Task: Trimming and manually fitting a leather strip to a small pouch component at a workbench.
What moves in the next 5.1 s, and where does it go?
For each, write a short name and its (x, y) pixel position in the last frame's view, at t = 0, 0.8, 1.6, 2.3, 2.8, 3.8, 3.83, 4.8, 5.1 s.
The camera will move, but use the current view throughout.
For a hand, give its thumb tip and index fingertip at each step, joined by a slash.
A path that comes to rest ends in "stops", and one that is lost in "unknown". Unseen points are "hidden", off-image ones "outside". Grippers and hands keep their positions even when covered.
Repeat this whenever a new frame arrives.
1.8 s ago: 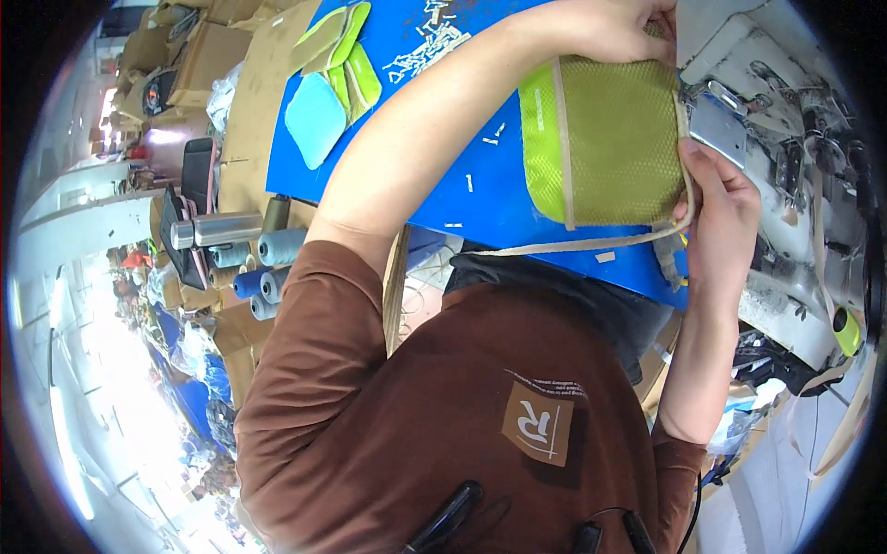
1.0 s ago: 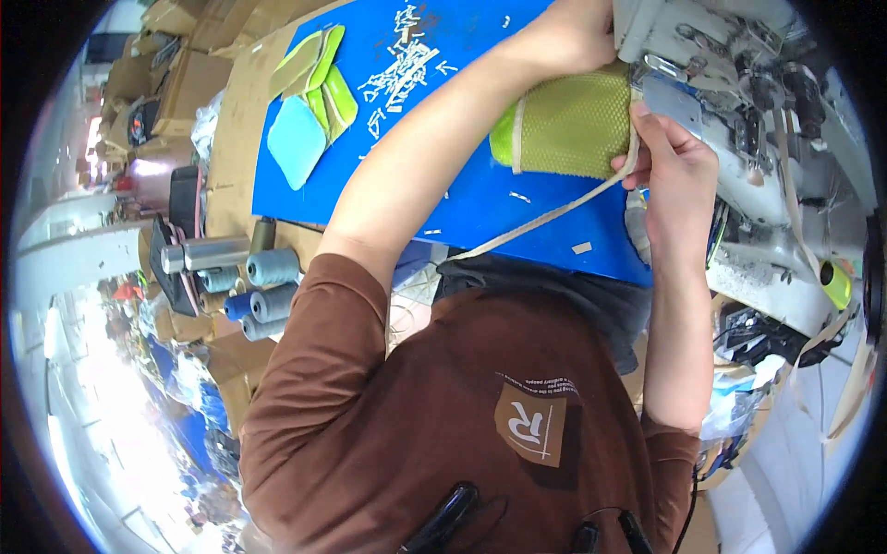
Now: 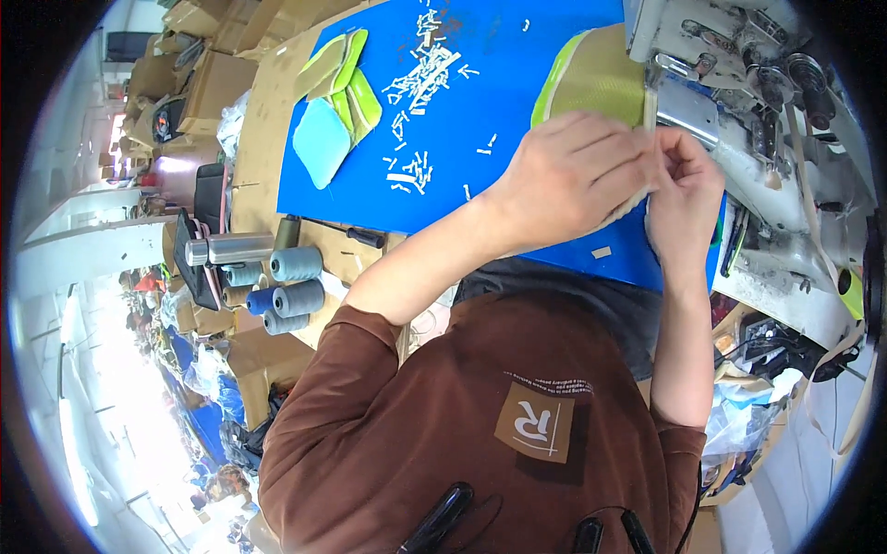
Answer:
green mesh pouch panel: (593, 94) (611, 71) (613, 62) (610, 81) (605, 81) (609, 69) stops
long beige binding strip: (617, 215) (567, 205) (561, 199) (574, 217) (616, 196) (579, 211) (576, 210) (567, 188) (565, 198)
left hand: (636, 177)/(656, 165) (622, 145)/(644, 134) (619, 139)/(642, 131) (626, 142)/(654, 134) (634, 153)/(658, 139) (631, 139)/(642, 121) (629, 138)/(638, 119) (609, 129)/(634, 118) (616, 135)/(639, 125)
right hand: (649, 135)/(639, 136) (616, 135)/(613, 128) (616, 138)/(608, 134) (654, 127)/(632, 127) (651, 132)/(630, 125) (627, 135)/(617, 128) (619, 136)/(611, 134) (599, 125)/(597, 125) (620, 136)/(612, 129)

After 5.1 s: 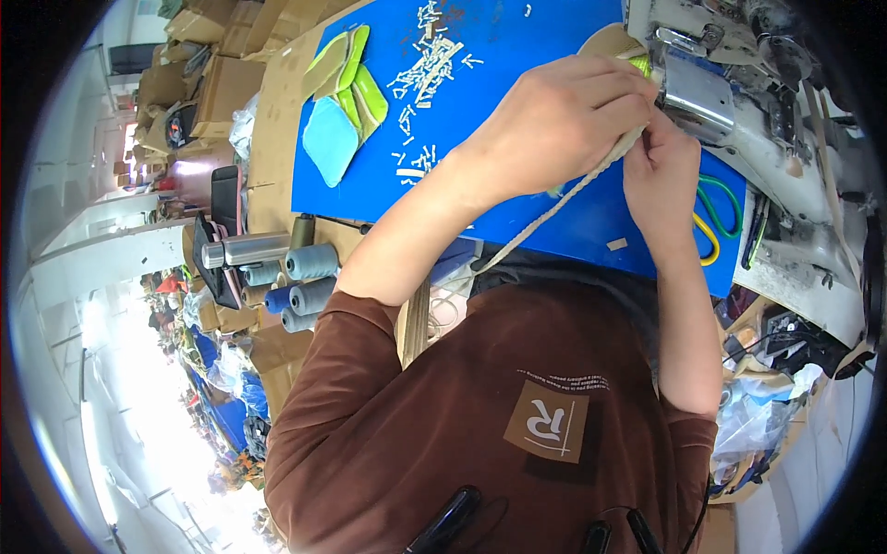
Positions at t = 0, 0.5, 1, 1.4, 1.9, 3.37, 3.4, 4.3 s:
green mesh pouch panel: (614, 47) (605, 195) (630, 189) (624, 81) (633, 82) (637, 79) (635, 80) (637, 58)
long beige binding strip: (575, 190) (579, 206) (593, 219) (591, 229) (540, 256) (599, 228) (598, 228) (588, 202)
left hand: (625, 121)/(648, 110) (637, 134)/(662, 119) (643, 150)/(669, 131) (645, 155)/(668, 136) (642, 172)/(663, 156) (639, 162)/(656, 137) (640, 165)/(656, 140) (642, 131)/(660, 109)
right hand: (630, 123)/(622, 115) (648, 124)/(631, 109) (658, 130)/(644, 105) (658, 137)/(646, 113) (659, 137)/(645, 116) (662, 151)/(660, 149) (660, 152)/(658, 152) (655, 119)/(646, 120)

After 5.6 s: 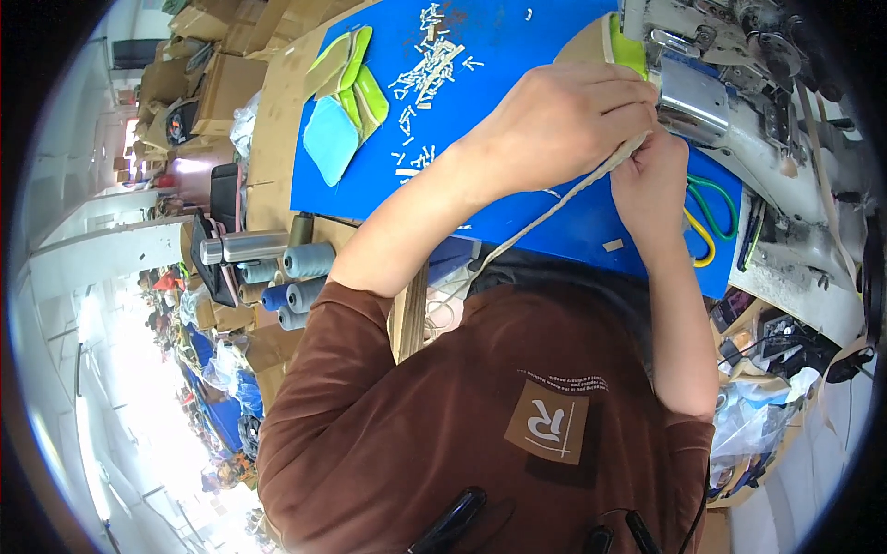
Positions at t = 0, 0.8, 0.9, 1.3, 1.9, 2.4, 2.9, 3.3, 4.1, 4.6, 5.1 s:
green mesh pouch panel: (604, 48) (609, 55) (616, 58) (622, 64) (615, 69) (615, 76) (600, 75) (610, 65) (612, 55) (609, 46) (603, 152)
long beige binding strip: (575, 191) (576, 192) (575, 190) (577, 194) (585, 208) (588, 213) (591, 216) (586, 212) (574, 196) (572, 190) (580, 211)
left hand: (627, 128)/(649, 119) (627, 126)/(646, 111) (633, 127)/(649, 111) (632, 127)/(647, 109) (636, 139)/(656, 122) (632, 138)/(659, 124) (640, 141)/(663, 132) (631, 141)/(652, 127) (623, 126)/(642, 117) (622, 112)/(643, 102) (636, 133)/(656, 118)
right hand: (608, 131)/(610, 126) (623, 126)/(612, 117) (627, 124)/(612, 116) (637, 121)/(612, 111) (641, 128)/(619, 121) (653, 119)/(629, 115) (650, 126)/(625, 119) (636, 128)/(623, 128) (610, 126)/(613, 130) (622, 120)/(610, 123) (645, 118)/(621, 121)

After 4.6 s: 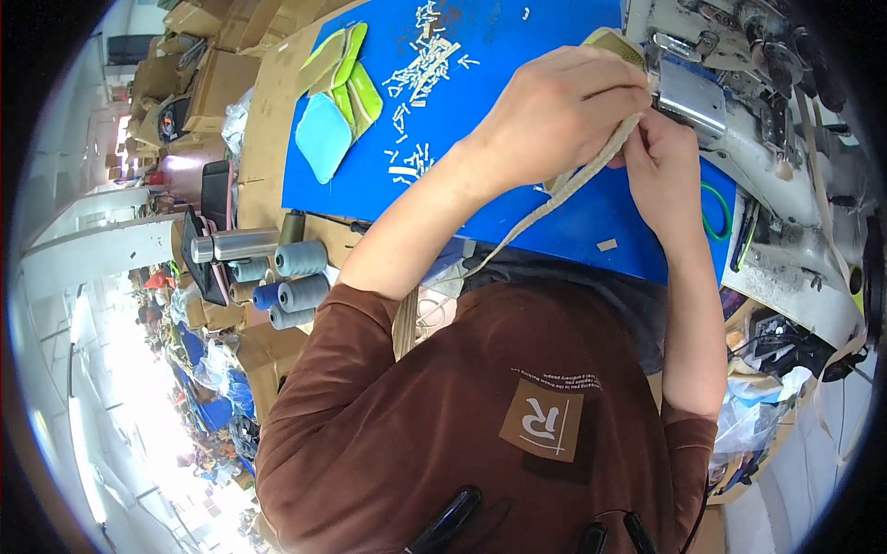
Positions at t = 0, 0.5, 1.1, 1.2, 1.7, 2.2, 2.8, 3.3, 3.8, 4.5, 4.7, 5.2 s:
green mesh pouch panel: (610, 47) (601, 153) (612, 167) (612, 162) (615, 142) (615, 106) (621, 133) (621, 133) (621, 133) (614, 113) stops
long beige binding strip: (568, 190) (576, 210) (594, 217) (599, 217) (607, 216) (606, 217) (683, 187) (683, 187) (651, 113) (652, 114) (654, 113) (578, 132)
scissors with green and yellow handles: (714, 213) (714, 213) (714, 213) (714, 213) (714, 213) (714, 213) (714, 213) (714, 213) (692, 209) (723, 233) (717, 217) (713, 234)
left hand: (621, 113)/(643, 104) (636, 135)/(656, 120) (641, 139)/(670, 121) (643, 145)/(668, 126) (645, 149)/(667, 135) (637, 148)/(658, 128) (629, 254)/(654, 197) outside (652, 170)/(634, 144) (646, 129)/(658, 152) (650, 133)/(660, 156) (630, 130)/(627, 147)
right hand: (620, 121)/(608, 123) (644, 119)/(620, 122) (672, 121)/(643, 115) (672, 136)/(646, 123) (653, 157)/(648, 119) (659, 197)/(643, 175) (706, 334)/(726, 325) (720, 315)/(741, 312) (690, 233)/(703, 197) (758, 269)/(743, 226) (743, 254)/(741, 196) (715, 289)/(712, 259)

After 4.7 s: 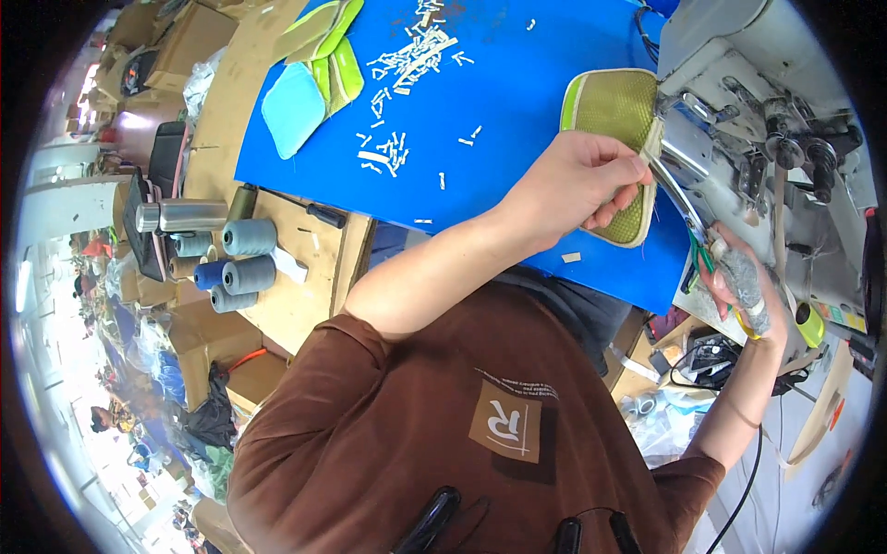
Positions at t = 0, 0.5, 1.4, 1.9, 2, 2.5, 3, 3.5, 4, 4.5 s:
green mesh pouch panel: (613, 138) (616, 145) (613, 144) (611, 135) (610, 133) (616, 140) (611, 138) (614, 158) stops
long beige binding strip: (649, 148) (579, 152) (624, 134) (622, 140) (622, 141) (622, 142) (652, 153) (619, 129) (632, 140) (622, 126)
scissors with green and yellow handles: (707, 252) (701, 275) (651, 281) (656, 267) (656, 263) (681, 258) (676, 273) (689, 268) (694, 267) (706, 252)
left hand: (642, 165)/(644, 186) (629, 160)/(620, 174) (654, 147)/(656, 176) (653, 152)/(644, 186) (653, 154)/(643, 185) (654, 157)/(642, 182) (649, 162)/(636, 148) (642, 147)/(632, 153) (632, 139)/(626, 125) (647, 138)/(638, 129)
right hand: (704, 280)/(702, 228) (676, 306)/(671, 280) (678, 293)/(614, 305) (686, 271)/(617, 292) (689, 264)/(619, 287) (705, 265)/(640, 263) (690, 284)/(652, 300) (696, 284)/(669, 294) (691, 280)/(679, 285) (705, 267)/(701, 252)

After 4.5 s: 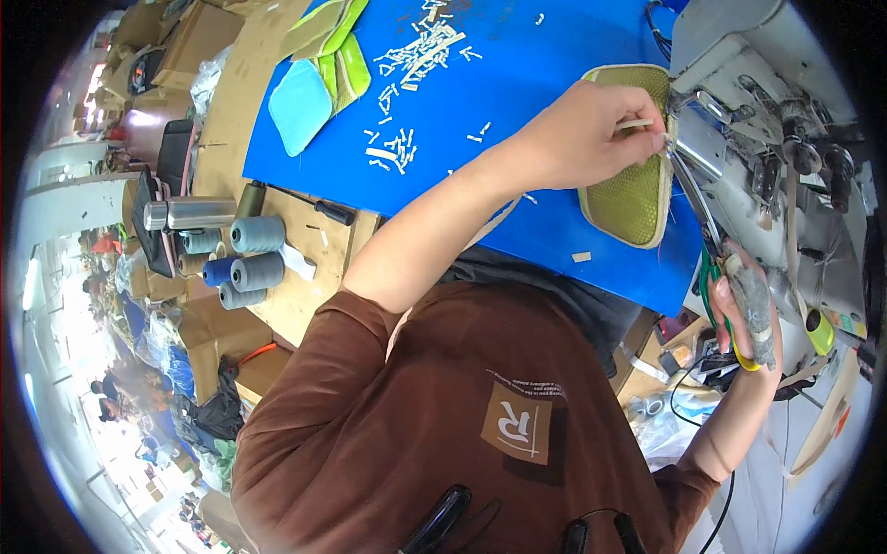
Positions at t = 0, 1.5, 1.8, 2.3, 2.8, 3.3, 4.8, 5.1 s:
green mesh pouch panel: (629, 159) (632, 159) (622, 165) (629, 165) (630, 162) (613, 144) (618, 176) (621, 168)
long beige binding strip: (633, 125) (626, 130) (514, 232) (534, 222) (623, 126) (623, 131) (632, 109) (635, 110)
scissors with green and yellow handles: (718, 258) (682, 281) (649, 271) stops
left hand: (660, 137)/(650, 128) (648, 149)/(638, 139) (630, 145)/(624, 140) (618, 128)/(618, 123) (649, 143)/(639, 133) (643, 149)/(638, 168) (656, 122)/(655, 108) (656, 144)/(644, 138)
right hand: (716, 273)/(712, 255) (664, 301)/(687, 293) (696, 326)/(708, 317) (667, 318)/(688, 316) (699, 305)/(713, 288) (661, 166)/(668, 160) (671, 155)/(656, 153) (671, 152)/(661, 152)

